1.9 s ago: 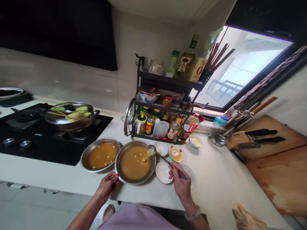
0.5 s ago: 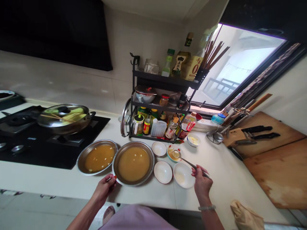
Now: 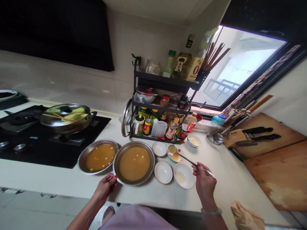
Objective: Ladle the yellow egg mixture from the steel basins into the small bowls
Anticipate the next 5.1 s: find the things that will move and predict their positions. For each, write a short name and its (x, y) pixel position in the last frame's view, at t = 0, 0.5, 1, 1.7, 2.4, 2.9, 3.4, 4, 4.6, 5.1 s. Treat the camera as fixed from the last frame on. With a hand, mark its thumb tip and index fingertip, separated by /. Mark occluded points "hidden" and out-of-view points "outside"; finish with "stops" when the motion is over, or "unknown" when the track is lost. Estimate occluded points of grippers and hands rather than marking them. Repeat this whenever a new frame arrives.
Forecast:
long-handled steel ladle: (188, 160) (164, 161) (183, 158) (186, 161) (190, 162) (174, 159) (157, 166) (188, 162) (193, 167) (183, 163)
right hand: (199, 163)/(198, 163) (172, 166)/(170, 163) (190, 162)/(188, 160) (191, 165)/(190, 164) (198, 164)/(198, 165) (184, 162)/(182, 161) (165, 178)/(160, 173) (192, 169)/(190, 165) (202, 168)/(199, 167) (193, 163)/(189, 161)

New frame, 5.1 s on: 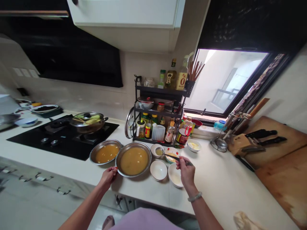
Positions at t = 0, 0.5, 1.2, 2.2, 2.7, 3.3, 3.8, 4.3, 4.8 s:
long-handled steel ladle: (173, 157) (157, 155) (181, 163) (158, 155) (176, 154) (182, 162) (178, 155) (153, 155) (182, 157)
right hand: (180, 156)/(179, 157) (162, 163)/(159, 160) (187, 162)/(188, 164) (164, 155)/(162, 154) (180, 159)/(178, 156) (189, 161)/(189, 163) (186, 153)/(186, 155) (158, 161)/(155, 158) (186, 162)/(185, 160)

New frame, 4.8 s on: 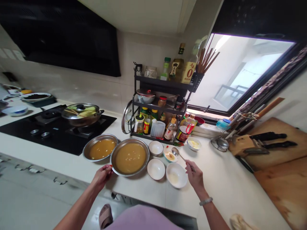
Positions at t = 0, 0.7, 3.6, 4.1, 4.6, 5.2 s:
long-handled steel ladle: (183, 158) (182, 158) (190, 162) (187, 163) (191, 160) (167, 155)
left hand: (114, 167)/(111, 167) (114, 168)/(111, 167) (172, 150)/(170, 149) (171, 150)/(169, 150) unknown
right hand: (187, 164)/(185, 161) (190, 158)/(190, 159) (193, 169)/(188, 167) (196, 164)/(194, 165) (199, 161)/(197, 162) (176, 155)/(174, 155)

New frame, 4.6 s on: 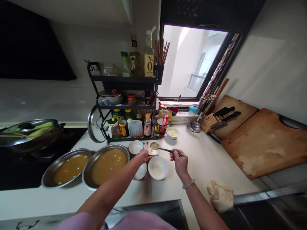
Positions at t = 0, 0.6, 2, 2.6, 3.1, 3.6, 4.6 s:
long-handled steel ladle: (166, 150) (141, 153) (106, 182) (60, 187) (69, 180) (94, 175) (63, 185)
right hand: (173, 149)/(173, 150) (149, 150)/(149, 151) (108, 189)/(116, 183) (59, 188)/(66, 183) (74, 177)/(81, 174) (93, 176)/(104, 171) (65, 183)/(74, 179)

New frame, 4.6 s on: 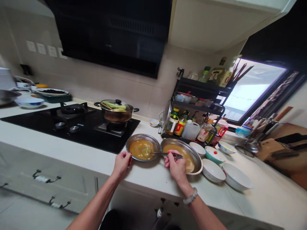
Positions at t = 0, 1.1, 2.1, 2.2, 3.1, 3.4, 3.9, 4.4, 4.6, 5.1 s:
long-handled steel ladle: (161, 154) (198, 157) (164, 153) (166, 153) (200, 159) (159, 156) (139, 146) (129, 142) (131, 141) (140, 137)
left hand: (132, 154)/(129, 159) (133, 154)/(130, 159) (133, 153)/(130, 159) (133, 154)/(129, 159) (125, 150)/(125, 153) (156, 164)/(158, 154) (138, 145)/(139, 146) (127, 138)/(128, 139) (127, 137)/(128, 137) (136, 132)/(136, 132)
right hand: (169, 151)/(168, 152) (207, 164)/(204, 160) (174, 150)/(174, 152) (176, 150)/(176, 151) (208, 167)/(204, 163) (177, 173)/(168, 169) (164, 173)/(158, 164) (197, 185)/(193, 180) (200, 182)/(196, 179) (198, 181)/(193, 180)

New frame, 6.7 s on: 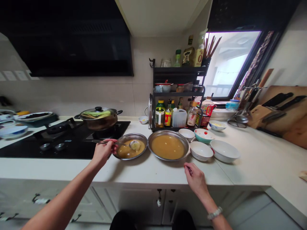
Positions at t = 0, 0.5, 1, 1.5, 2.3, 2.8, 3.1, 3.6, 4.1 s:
long-handled steel ladle: (121, 144) (127, 137) (148, 139) (121, 143) (123, 140) (144, 136) (146, 137) (121, 144) (122, 142)
left hand: (115, 142)/(117, 141) (120, 133)/(122, 133) (146, 140)/(149, 139) (119, 143)/(121, 144) (116, 136)/(118, 136) (143, 135)/(145, 135) (143, 141)/(146, 139) (119, 145)/(121, 144) (116, 139)/(117, 139)

